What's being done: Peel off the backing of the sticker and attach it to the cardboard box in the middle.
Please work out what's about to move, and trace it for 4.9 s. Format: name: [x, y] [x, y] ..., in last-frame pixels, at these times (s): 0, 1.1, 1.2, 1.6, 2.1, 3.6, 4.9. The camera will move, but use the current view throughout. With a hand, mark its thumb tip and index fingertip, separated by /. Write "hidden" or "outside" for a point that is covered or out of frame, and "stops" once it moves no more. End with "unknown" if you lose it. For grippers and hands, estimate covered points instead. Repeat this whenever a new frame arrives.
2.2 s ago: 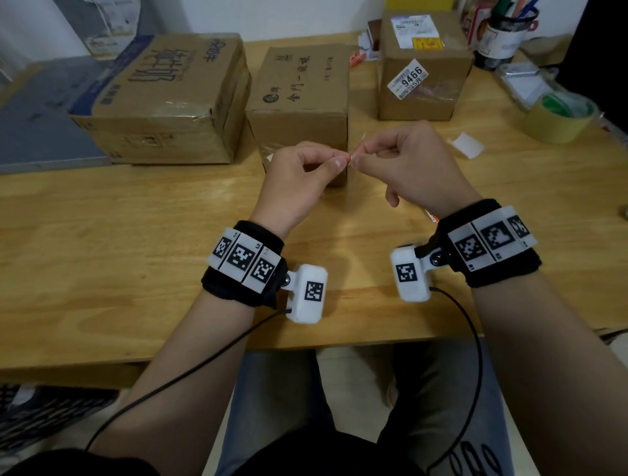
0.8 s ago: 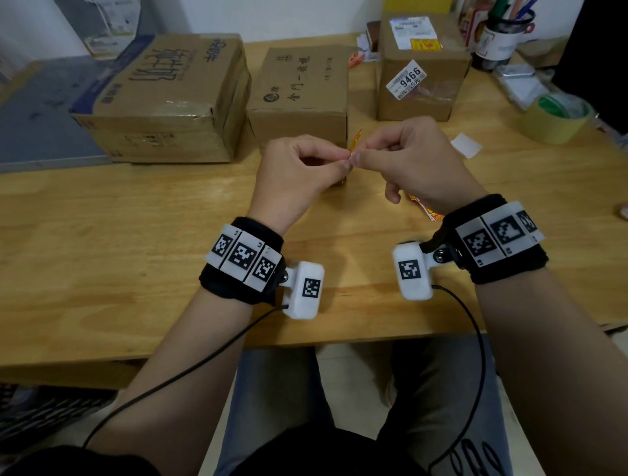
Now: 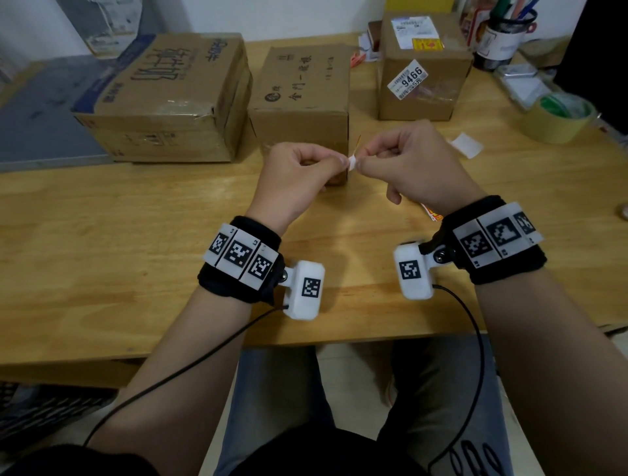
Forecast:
yellow and red fragile sticker: [354, 154] [353, 158] [354, 160] [351, 165] [355, 155] [364, 160] [337, 153]
white sticker backing paper: [353, 161] [354, 157] [354, 159] [356, 164] [355, 168] [369, 160] [366, 148]
left hand: [343, 160]/[349, 163] [348, 156]/[354, 161] [347, 159]/[352, 163] [343, 157]/[347, 166] [342, 153]/[349, 161] [325, 138]/[353, 152] [320, 144]/[327, 150]
right hand: [359, 163]/[355, 167] [348, 162]/[356, 171] [350, 162]/[356, 171] [358, 165]/[363, 174] [350, 153]/[354, 174] [367, 152]/[374, 180] [373, 141]/[380, 166]

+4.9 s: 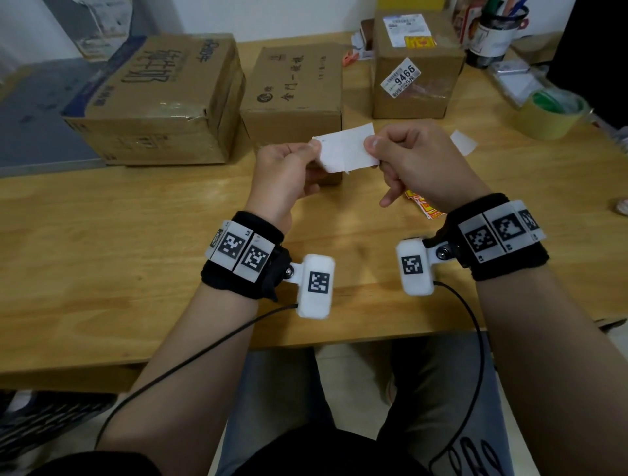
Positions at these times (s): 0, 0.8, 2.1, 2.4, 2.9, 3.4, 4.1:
yellow and red fragile sticker: [331, 153] [325, 159] [347, 142] [354, 140] [337, 138] [310, 83] [310, 82]
white sticker backing paper: [360, 147] [407, 148] hidden hidden [386, 187] stops
left hand: [314, 145]/[321, 150] [317, 146]/[321, 153] [350, 135]/[357, 157] [368, 138]/[369, 160] [332, 129]/[325, 125] [296, 73]/[294, 68] [303, 78]/[295, 70]
right hand: [367, 140]/[374, 165] [402, 151]/[400, 162] [338, 158]/[348, 167] [349, 146]/[354, 160] [340, 145]/[337, 145] [325, 98]/[330, 68] [314, 83]/[326, 48]

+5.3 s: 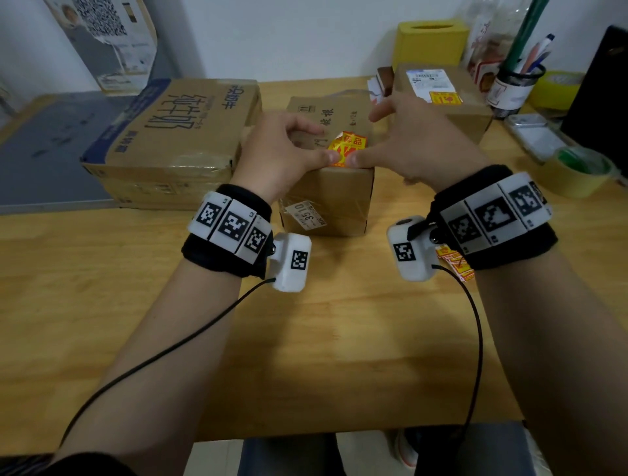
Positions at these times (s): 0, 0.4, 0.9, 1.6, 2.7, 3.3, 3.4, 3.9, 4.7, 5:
yellow and red fragile sticker: [346, 149] [351, 153] [348, 162] [346, 160] [353, 157] [353, 152] [359, 146] [371, 103] [372, 84] [378, 81]
small cardboard box with black characters: [329, 169] [329, 169] [329, 169] [329, 169] [329, 169] [342, 173] [348, 166] [358, 120] [353, 100] [362, 91]
left hand: [351, 154]/[331, 132] [340, 157]/[312, 138] [328, 152]/[313, 135] [330, 152]/[313, 136] [346, 151]/[352, 146] [341, 181]/[333, 140] [347, 174]/[339, 136] [360, 122]/[352, 95] [318, 98]/[320, 72] [247, 106]/[233, 98]
right hand: [343, 155]/[370, 118] [358, 158]/[365, 146] [348, 130]/[325, 148] [345, 133]/[326, 141] [391, 135]/[361, 150] [368, 172]/[374, 168] [370, 164]/[378, 162] [382, 112]/[394, 120] [370, 97]/[366, 81] [311, 121]/[301, 122]

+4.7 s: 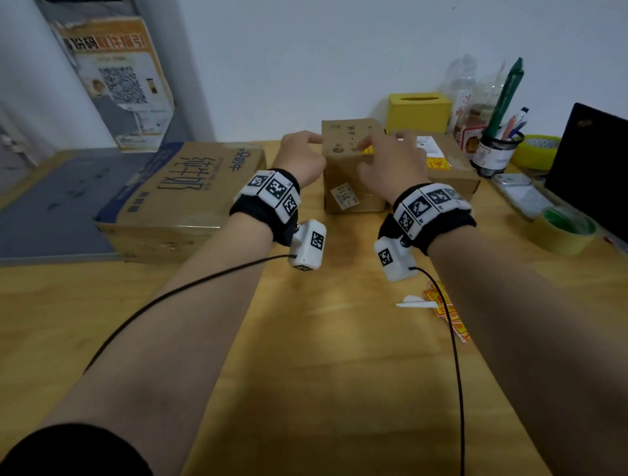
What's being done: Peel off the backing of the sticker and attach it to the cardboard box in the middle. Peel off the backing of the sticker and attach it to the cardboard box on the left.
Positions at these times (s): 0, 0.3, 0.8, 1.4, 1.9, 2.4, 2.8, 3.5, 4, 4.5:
small cardboard box with black characters: [352, 165] [364, 146] stops
large cardboard box with blue print: [182, 200] [182, 200] [197, 200] [267, 241] [339, 273] [330, 263] [353, 251] stops
yellow and red fragile sticker: hidden hidden hidden hidden hidden hidden [457, 287] [465, 274] [412, 194] [371, 154]
left hand: [320, 163]/[322, 140] [254, 170]/[242, 162] [231, 198]/[155, 183] [267, 263]/[234, 252] [316, 261]/[284, 272] [409, 243]/[402, 261] [434, 236]/[415, 259] [431, 235]/[414, 258] [413, 184]/[401, 184] [371, 145]/[353, 133]
right hand: [368, 164]/[364, 150] [313, 185]/[304, 185] [255, 205]/[253, 197] [328, 233]/[337, 254] [384, 274]/[407, 291] [451, 281]/[458, 281] [457, 299]/[478, 284] [461, 298]/[473, 279] [426, 195]/[434, 210] [388, 148]/[390, 156]

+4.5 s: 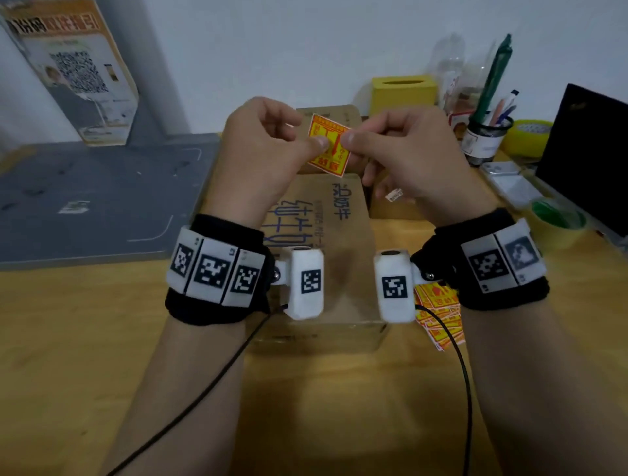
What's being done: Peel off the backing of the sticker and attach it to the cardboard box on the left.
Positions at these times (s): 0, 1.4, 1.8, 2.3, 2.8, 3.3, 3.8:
yellow and red fragile sticker: [330, 145] [354, 134] [353, 134] [361, 138] [362, 137] [368, 129] [365, 133]
left hand: [327, 136]/[306, 122] [344, 130]/[358, 124] [343, 131]/[357, 127] [352, 130]/[363, 127] [353, 137]/[363, 125] [356, 141]/[366, 127] [355, 119]/[364, 125]
right hand: [348, 138]/[353, 147] [362, 130]/[353, 142] [361, 133]/[353, 143] [365, 134]/[359, 151] [363, 128]/[358, 145] [362, 136]/[362, 150] [367, 127]/[367, 148]

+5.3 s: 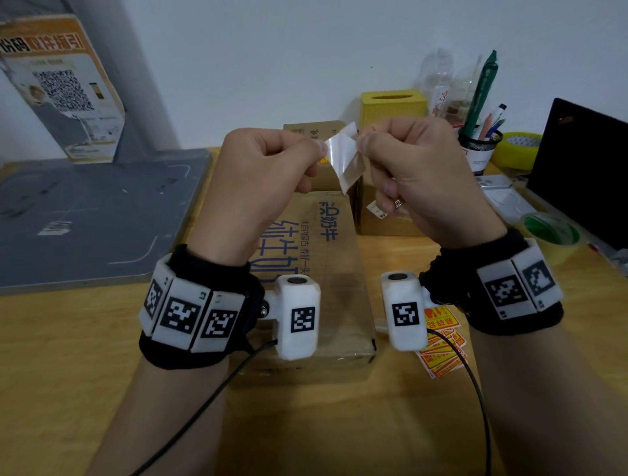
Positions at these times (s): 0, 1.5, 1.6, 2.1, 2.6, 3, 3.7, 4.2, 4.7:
yellow and red fragile sticker: [339, 154] [328, 161] [326, 158] [346, 144] [346, 167] [326, 229] [322, 298] [326, 304] [325, 304]
white sticker backing paper: [352, 159] hidden hidden hidden hidden [419, 305] hidden hidden hidden
left hand: [318, 143]/[325, 162] [294, 150]/[311, 136] [291, 151]/[313, 141] [299, 121]/[326, 132] [326, 158]/[329, 159] [305, 216]/[307, 224] [311, 280]/[300, 292] [319, 292]/[302, 299] [317, 292]/[299, 301]
right hand: [359, 142]/[357, 159] [374, 157]/[356, 147] [357, 175]/[349, 136] [356, 155]/[361, 158] [356, 178]/[365, 176] [350, 222]/[360, 246] [326, 292]/[343, 307] [335, 294]/[352, 311] [331, 298]/[347, 312]

